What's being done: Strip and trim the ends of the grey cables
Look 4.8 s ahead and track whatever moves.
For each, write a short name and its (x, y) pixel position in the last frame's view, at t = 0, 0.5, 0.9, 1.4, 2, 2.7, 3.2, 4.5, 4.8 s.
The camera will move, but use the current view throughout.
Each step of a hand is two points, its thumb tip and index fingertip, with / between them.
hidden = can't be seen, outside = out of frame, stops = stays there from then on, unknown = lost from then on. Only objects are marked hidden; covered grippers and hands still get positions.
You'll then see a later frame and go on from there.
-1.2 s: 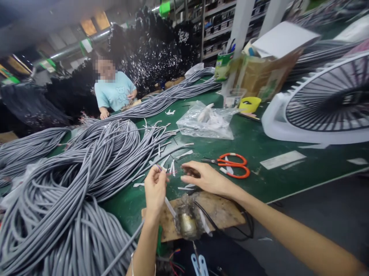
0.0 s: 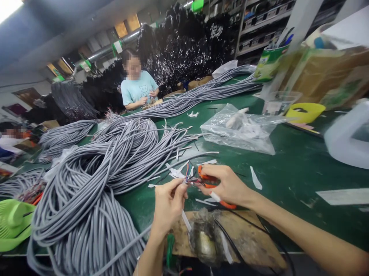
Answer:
orange-handled scissors: (209, 182) (209, 183) (210, 187) (222, 180) (261, 181) (270, 177) stops
grey cable: (184, 180) (187, 183) (188, 184) (186, 246) outside hidden hidden hidden hidden
grey cable: hidden hidden hidden hidden (99, 171) (203, 166) (201, 175) (193, 171) (194, 170)
thin dark metal pick: (232, 197) (232, 197) (232, 197) (232, 197) (232, 197) (232, 175) hidden hidden hidden
left hand: (185, 183)/(191, 191) (185, 184)/(192, 187) (187, 186)/(194, 187) (174, 249)/(188, 234) (103, 173)/(107, 169) (208, 173)/(214, 172) (200, 178)/(207, 176) (193, 175)/(199, 178) (193, 174)/(199, 175)
right hand: (197, 181)/(211, 185) (198, 182)/(204, 186) (201, 183)/(207, 189) (207, 174)/(220, 182) (254, 174)/(253, 177) (219, 164)/(215, 172) (204, 165)/(204, 172) (206, 192)/(201, 200) (208, 175)/(209, 189)

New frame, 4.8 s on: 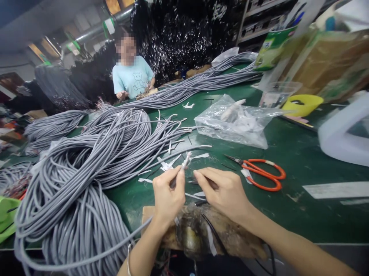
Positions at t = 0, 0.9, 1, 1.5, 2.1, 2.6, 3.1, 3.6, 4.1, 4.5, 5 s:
grey cable: (184, 166) (189, 171) (190, 172) (183, 166) (188, 171) (191, 175) (180, 164) (182, 166) (184, 168) stops
left hand: (182, 170)/(188, 170) (186, 178)/(191, 173) (186, 178)/(191, 171) (182, 169)/(186, 168) (185, 173)/(188, 169) (187, 178)/(193, 174) (174, 169)/(181, 180) (178, 168)/(186, 178) (180, 172)/(185, 169) (179, 170)/(188, 176) (180, 171)/(187, 172)
right hand: (197, 172)/(198, 185) (195, 174)/(194, 185) (195, 172)/(195, 184) (199, 169)/(197, 176) (198, 173)/(194, 179) (198, 179)/(194, 182) (181, 193)/(181, 200) (193, 167)/(193, 175) (193, 180)/(193, 192) (195, 168)/(193, 175) (194, 171)/(195, 179)

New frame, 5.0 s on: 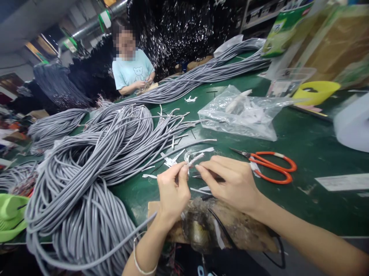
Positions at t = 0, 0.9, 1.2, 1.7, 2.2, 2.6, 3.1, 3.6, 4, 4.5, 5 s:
grey cable: (189, 165) (178, 159) (184, 163) (185, 162) (188, 165) (185, 164) (183, 168) (189, 165) (190, 172) (186, 173) (200, 173)
thin dark metal pick: hidden hidden hidden hidden (203, 158) (210, 163) (208, 165) (211, 165) hidden hidden hidden
left hand: (185, 166)/(192, 166) (179, 162)/(186, 167) (184, 164)/(188, 174) (183, 164)/(187, 169) (192, 168)/(191, 165) (190, 166)/(189, 164) (180, 160)/(184, 173) (192, 168)/(190, 165) (188, 171)/(194, 170) (174, 173)/(182, 172) (201, 179)/(200, 178)
right hand: (200, 165)/(201, 173) (193, 164)/(195, 173) (195, 163)/(197, 176) (194, 190)/(196, 199) (186, 167)/(187, 149) (188, 169)/(187, 160) (188, 171)/(188, 164) (192, 167)/(192, 173) (197, 169)/(193, 170) (192, 163)/(200, 179) (220, 154)/(204, 157)

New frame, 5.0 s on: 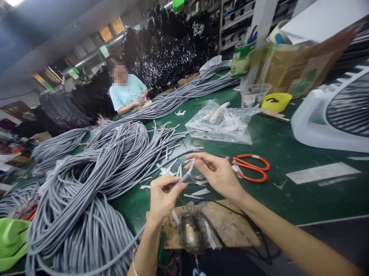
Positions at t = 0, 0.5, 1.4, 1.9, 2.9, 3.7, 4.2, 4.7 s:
grey cable: (184, 178) (181, 178) (187, 186) (181, 181) (182, 177) (174, 174) (174, 175) (178, 179)
left hand: (186, 183)/(186, 183) (180, 181)/(182, 169) (189, 183)/(194, 194) (180, 180)/(187, 186) (179, 180)/(183, 177) (172, 176)/(179, 187) (174, 177)/(175, 191) (179, 178)/(178, 195)
right hand: (193, 160)/(186, 164) (190, 175)/(186, 180) (186, 171)/(187, 177) (183, 173)/(196, 189) (182, 169)/(195, 186) (181, 174)/(187, 188) (182, 174)/(190, 189) (185, 173)/(187, 171)

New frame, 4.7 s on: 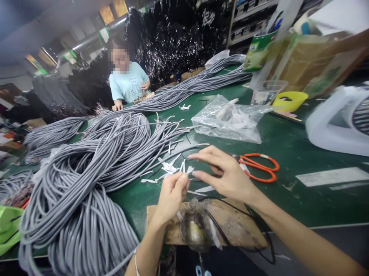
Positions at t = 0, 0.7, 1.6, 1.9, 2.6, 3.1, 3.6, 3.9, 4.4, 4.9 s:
black thread snips: hidden (198, 179) hidden hidden (192, 176) (195, 169) (194, 167) (199, 177) (205, 172) (197, 176)
grey cable: (186, 174) (165, 164) (187, 174) (183, 169) (181, 172) (181, 170) (181, 171) (185, 173) (180, 174) (183, 175)
left hand: (188, 173)/(185, 191) (169, 167)/(173, 165) (185, 175)/(191, 175) (182, 171)/(185, 168) (183, 170)/(186, 176) (182, 172)/(184, 172) (179, 174)/(183, 172) (182, 176)/(186, 174) (181, 170)/(185, 178) (184, 172)/(182, 189)
right hand: (196, 169)/(197, 167) (203, 174)/(206, 187) (193, 173)/(208, 189) (195, 173)/(199, 184) (199, 175)/(195, 177) (193, 171)/(195, 169) (191, 171)/(194, 169) (191, 170)/(191, 180) (191, 178)/(198, 171) (190, 176)/(193, 171)

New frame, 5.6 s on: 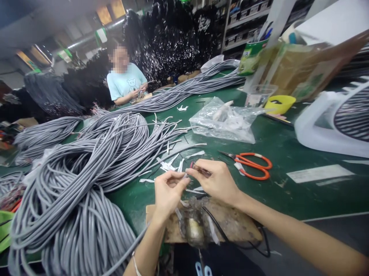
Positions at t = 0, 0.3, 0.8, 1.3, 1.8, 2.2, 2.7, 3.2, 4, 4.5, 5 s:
orange-handled scissors: (249, 164) (249, 164) (249, 164) (249, 164) (249, 164) (249, 164) (212, 161) (195, 171) (209, 170) (196, 172) (196, 180)
black thread snips: (204, 171) (202, 174) (205, 169) (205, 170) (208, 168) (207, 190) (207, 190) (207, 190) (207, 190) (207, 190) hidden
grey cable: (186, 176) (184, 172) (181, 169) (181, 169) (181, 182) (184, 174) (182, 175) (179, 172) (169, 169) (175, 174) (177, 177)
left hand: (193, 179)/(187, 178) (190, 176)/(187, 168) (181, 166)/(185, 186) (185, 171)/(184, 173) (183, 168)/(179, 174) (189, 179)/(186, 171) (184, 177)/(185, 176) (180, 169)/(183, 172) (171, 172)/(175, 173) (174, 177)/(180, 176) (176, 179)/(182, 180)
right hand: (187, 167)/(200, 179) (189, 170)/(191, 177) (188, 172)/(188, 176) (188, 174)/(190, 179) (190, 171)/(191, 176) (227, 162)/(222, 155) (198, 163)/(203, 159) (186, 172)/(193, 174) (188, 165)/(199, 169) (188, 172)/(195, 175) (189, 178)/(186, 176)

